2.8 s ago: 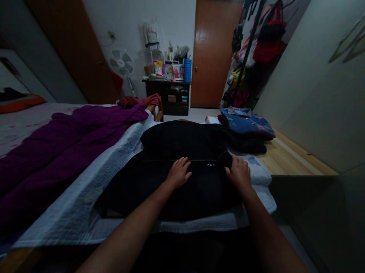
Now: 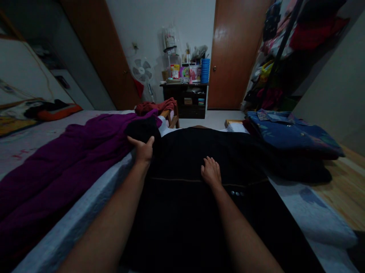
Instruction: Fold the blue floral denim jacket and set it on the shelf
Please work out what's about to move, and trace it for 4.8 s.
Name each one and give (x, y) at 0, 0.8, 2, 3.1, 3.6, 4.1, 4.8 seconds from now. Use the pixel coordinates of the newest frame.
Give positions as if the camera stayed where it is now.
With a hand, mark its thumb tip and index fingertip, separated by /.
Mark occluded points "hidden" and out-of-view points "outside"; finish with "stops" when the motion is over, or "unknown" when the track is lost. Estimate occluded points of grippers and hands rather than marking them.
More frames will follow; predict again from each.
left hand: (152, 137)/(129, 131) (154, 147)/(160, 142) (186, 150)/(181, 146) (196, 147)/(192, 142) (200, 149)/(191, 142) (200, 149)/(195, 143) unknown
right hand: (203, 166)/(204, 159) (203, 166)/(204, 159) (203, 166)/(204, 159) (199, 151)/(202, 144) (214, 140)/(221, 136) (217, 131)/(220, 133) (220, 130)/(221, 131)

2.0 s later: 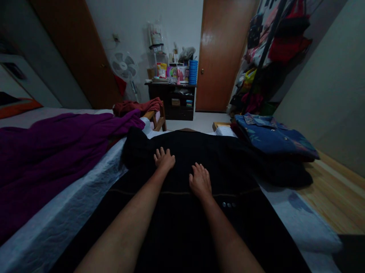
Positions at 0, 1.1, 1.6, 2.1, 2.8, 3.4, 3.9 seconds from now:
left hand: (173, 156)/(168, 151) (184, 153)/(179, 147) (189, 155)/(179, 147) (188, 155)/(183, 147) unknown
right hand: (191, 175)/(192, 166) (187, 157)/(191, 149) (203, 144)/(210, 140) (206, 135)/(209, 137) (209, 134)/(210, 135) (196, 142)/(204, 138) (196, 145)/(200, 140)

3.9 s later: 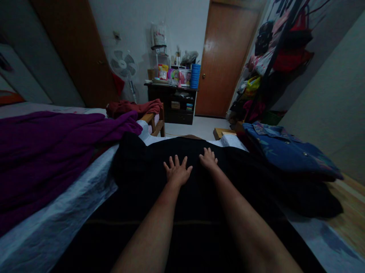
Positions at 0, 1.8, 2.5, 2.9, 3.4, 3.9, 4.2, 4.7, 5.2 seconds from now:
left hand: (192, 166)/(186, 157) (162, 145)/(158, 142) (183, 151)/(176, 144) (179, 162)/(172, 154) (177, 195)/(176, 181) (157, 208)/(151, 190) (187, 232)/(190, 209) (172, 252)/(163, 220) (170, 254)/(162, 222)

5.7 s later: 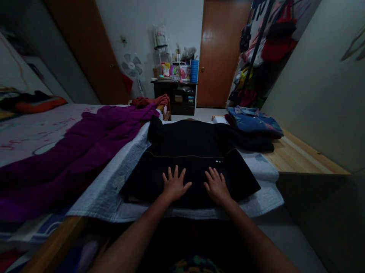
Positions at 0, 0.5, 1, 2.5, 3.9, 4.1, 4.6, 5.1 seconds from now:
left hand: (191, 182)/(184, 169) (192, 184)/(190, 172) (203, 185)/(204, 174) (234, 186)/(233, 173) (236, 191)/(231, 173) (223, 190)/(222, 175) (194, 181)/(191, 168) (178, 175)/(170, 164)
right hand: (205, 183)/(205, 172) (211, 184)/(212, 172) (242, 167)/(244, 161) (248, 173)/(244, 172) (236, 170)/(228, 166) (231, 173)/(226, 169) (204, 172)/(201, 164) (199, 172)/(197, 164)

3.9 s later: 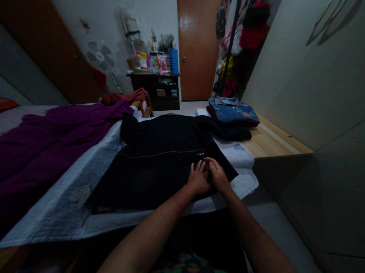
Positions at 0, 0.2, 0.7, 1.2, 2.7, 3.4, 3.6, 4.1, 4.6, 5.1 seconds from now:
left hand: (215, 183)/(210, 166) (202, 184)/(202, 169) (173, 179)/(171, 166) (156, 175)/(148, 164) (120, 154)/(120, 152) (126, 160)/(130, 156) (132, 163)/(135, 160) (124, 151)/(121, 149) (120, 154)/(122, 152) (137, 160)/(133, 155)
right hand: (211, 162)/(205, 160) (209, 166)/(205, 162) (182, 168)/(180, 161) (178, 169)/(177, 161) (165, 169)/(163, 160) (139, 176)/(140, 164) (139, 176)/(140, 164) unknown

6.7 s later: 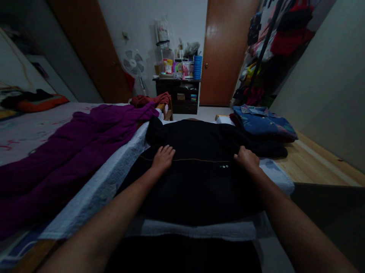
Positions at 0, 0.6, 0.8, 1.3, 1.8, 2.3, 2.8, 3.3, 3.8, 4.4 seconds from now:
left hand: (171, 157)/(176, 152) (203, 173)/(200, 161) (202, 173)/(200, 160) (190, 166)/(184, 156) (172, 162)/(162, 156) (184, 173)/(177, 163) (187, 177)/(180, 165) (188, 178)/(180, 166) (195, 189)/(190, 173) (184, 194)/(185, 180)
right hand: (236, 155)/(241, 152) (241, 150)/(241, 150) (217, 155)/(215, 148) (203, 164)/(208, 156) (205, 169)/(212, 160) (209, 181)/(211, 171) (225, 166)/(221, 166) (219, 175)/(220, 167) (202, 184)/(204, 171) (190, 194)/(190, 180)

